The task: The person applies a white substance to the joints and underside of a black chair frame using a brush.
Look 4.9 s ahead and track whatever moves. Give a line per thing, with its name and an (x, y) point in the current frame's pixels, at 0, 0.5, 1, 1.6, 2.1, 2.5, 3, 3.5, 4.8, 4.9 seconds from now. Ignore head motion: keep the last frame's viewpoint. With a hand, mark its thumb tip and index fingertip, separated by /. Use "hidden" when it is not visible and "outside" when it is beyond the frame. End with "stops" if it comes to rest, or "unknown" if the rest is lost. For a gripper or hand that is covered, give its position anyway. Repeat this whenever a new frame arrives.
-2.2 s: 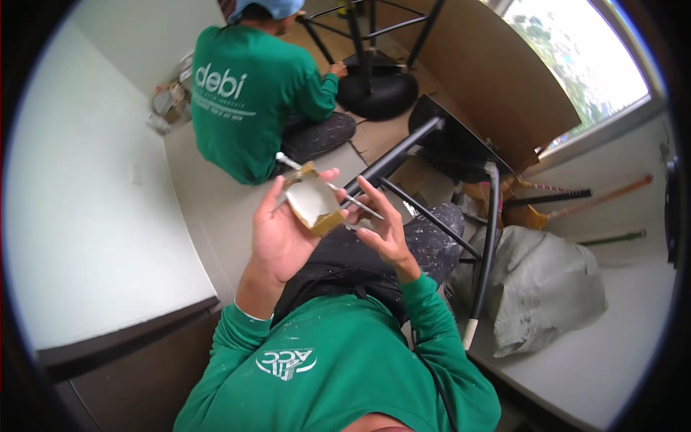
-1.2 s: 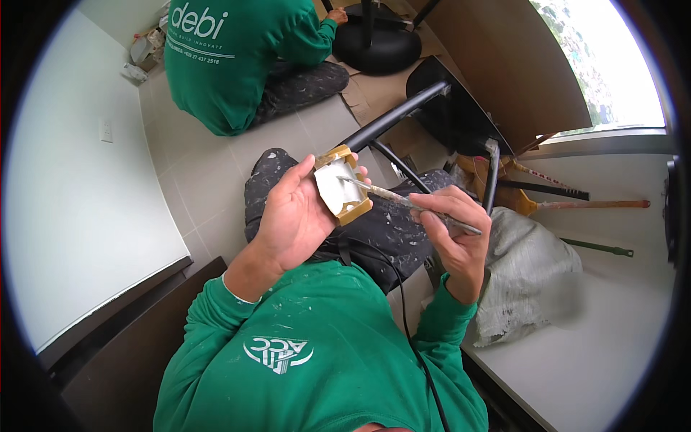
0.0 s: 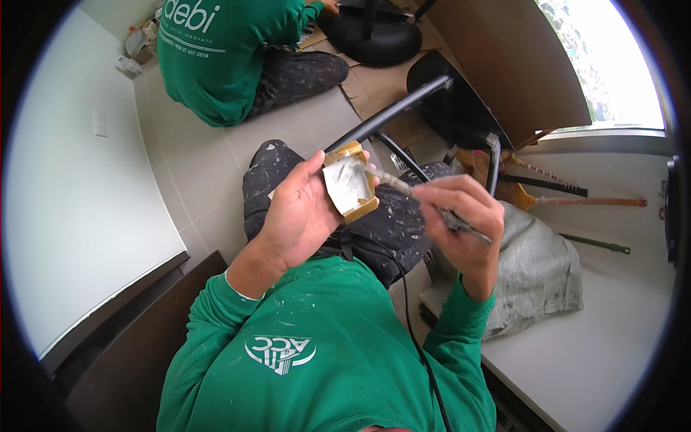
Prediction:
small yellow container of white paste: (350, 181) (348, 180) (340, 192) (296, 183) (343, 155) (384, 124) (397, 97) (401, 99) stops
thin paintbrush: (421, 197) (407, 208) (427, 201) (394, 184) (488, 144) (480, 123) (466, 117) stops
left hand: (316, 151)/(363, 151) (315, 150)/(363, 152) (308, 152)/(357, 157) (266, 145)/(311, 147) (319, 121)/(360, 132) (368, 91)/(399, 105) (387, 73)/(412, 84) (391, 70)/(414, 87) stops
right hand: (420, 210)/(413, 193) (411, 220)/(403, 203) (445, 216)/(436, 199) (412, 190)/(404, 176) (510, 157)/(500, 147) (487, 128)/(481, 122) (472, 122)/(466, 114) (465, 118)/(459, 111) stops

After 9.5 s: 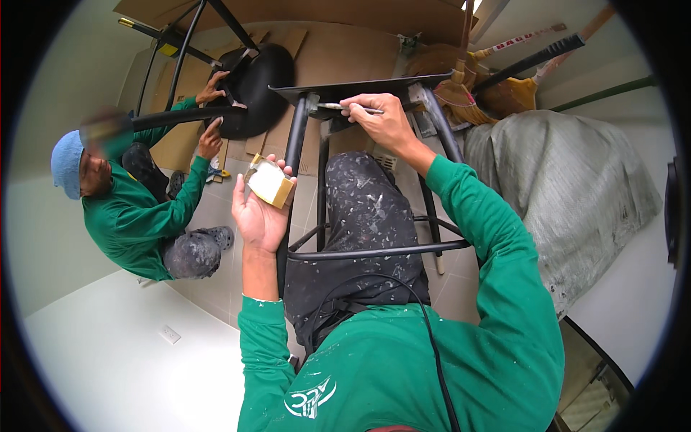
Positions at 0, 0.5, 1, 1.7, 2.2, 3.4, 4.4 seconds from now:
small yellow container of white paste: (270, 181) (270, 180) (267, 182) (284, 201) (300, 211) (298, 218) (276, 206)
thin paintbrush: (350, 108) (354, 102) (342, 114) (365, 121) (319, 200) (362, 202) (351, 135)
left hand: (238, 175)/(270, 156) (238, 174)/(271, 155) (237, 175)/(268, 156) (250, 189)/(288, 174) (260, 194)/(299, 179) (262, 195)/(302, 184) (243, 193)/(274, 178)
right hand: (353, 104)/(345, 101) (354, 101)/(347, 96) (347, 112)/(338, 111) (371, 117)/(366, 115) (315, 205)/(311, 200) (375, 204)/(355, 200) (359, 145)/(345, 130)

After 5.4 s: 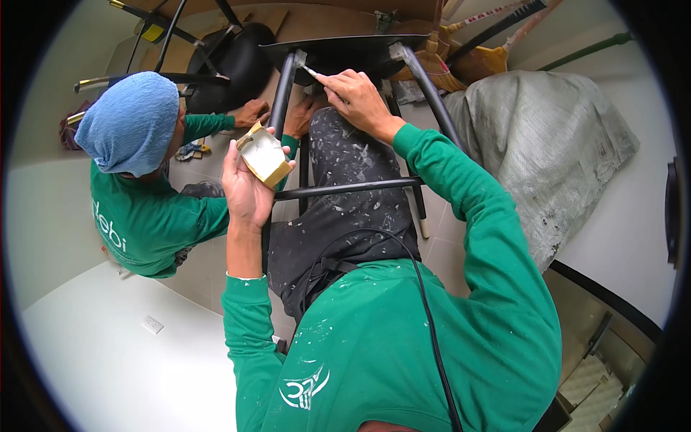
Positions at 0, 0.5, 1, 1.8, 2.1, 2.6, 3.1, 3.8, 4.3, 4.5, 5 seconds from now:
right hand: (328, 93)/(318, 76) (333, 98)/(324, 82) (345, 92)/(336, 78) (336, 89)/(328, 75) (339, 93)/(331, 79) (335, 91)/(328, 76) (334, 92)/(330, 77) (328, 92)/(324, 81) (328, 91)/(325, 81) (328, 90)/(325, 80) (334, 88)/(328, 82)

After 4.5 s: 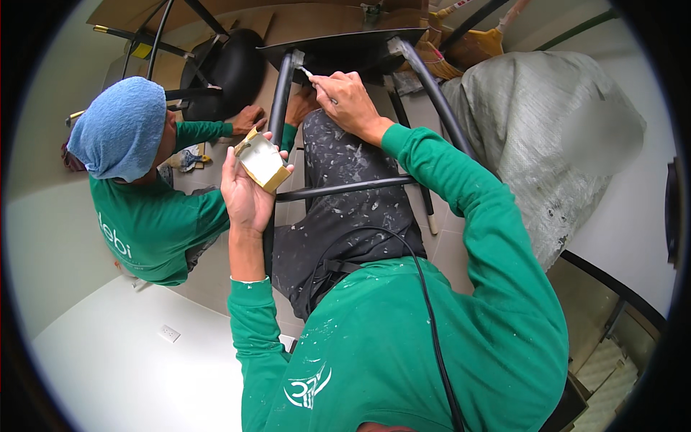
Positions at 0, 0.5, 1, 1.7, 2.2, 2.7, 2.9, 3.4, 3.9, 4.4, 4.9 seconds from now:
small yellow container of white paste: (262, 160) (258, 162) (258, 163) (291, 161) (304, 163) (300, 164) (298, 167) (291, 165) (277, 159) (273, 158) (272, 159)
thin paintbrush: (317, 84) (323, 84) (332, 73) (353, 113) (351, 140) (352, 144) (360, 134) (371, 128) (407, 79) (426, 64) (409, 61)
left hand: (227, 150)/(264, 133) (225, 153)/(256, 134) (225, 149)/(261, 134) (255, 145)/(298, 133) (266, 145)/(304, 131) (262, 146)/(301, 133) (262, 145)/(302, 133) (256, 143)/(296, 131) (242, 144)/(281, 130) (237, 149)/(271, 132) (236, 149)/(272, 132)
right hand: (317, 91)/(314, 81) (324, 88)/(319, 82) (342, 68)/(333, 69) (360, 121)/(349, 107) (350, 149)/(334, 140) (358, 150)/(341, 145) (371, 140)/(353, 134) (385, 134)/(366, 126) (426, 83)/(410, 70) (431, 71)/(422, 55) (411, 68)/(403, 52)

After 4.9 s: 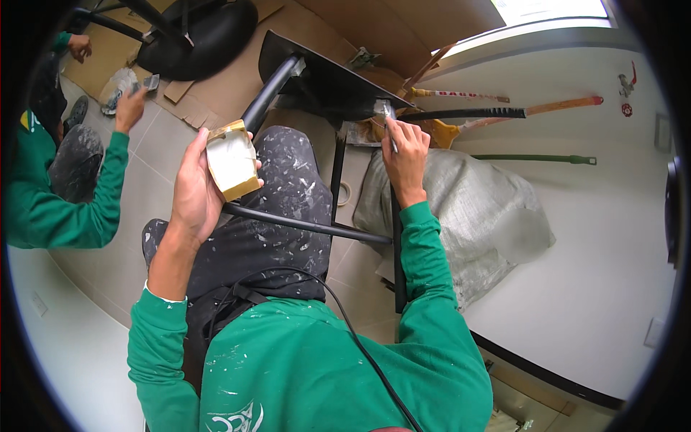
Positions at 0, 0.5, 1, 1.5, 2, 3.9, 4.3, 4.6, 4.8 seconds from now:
small yellow container of white paste: (232, 161) (234, 162) (235, 161) (235, 161) (236, 162) (248, 173) stops
thin paintbrush: (390, 127) (392, 125) (389, 123) (389, 122) (392, 124) (410, 137) (395, 126) stops
left hand: (201, 129)/(245, 131) (203, 130)/(247, 131) (205, 128)/(248, 130) (204, 127)/(249, 129) (204, 127)/(249, 129) (223, 133)/(267, 137) (219, 130)/(261, 137) stops
right hand: (386, 133)/(390, 118) (389, 130)/(389, 116) (387, 130)/(388, 114) (386, 130)/(387, 114) (388, 136)/(389, 121) (417, 147)/(412, 129) (396, 136)/(393, 119) (393, 130)/(390, 116) (392, 131)/(391, 116)

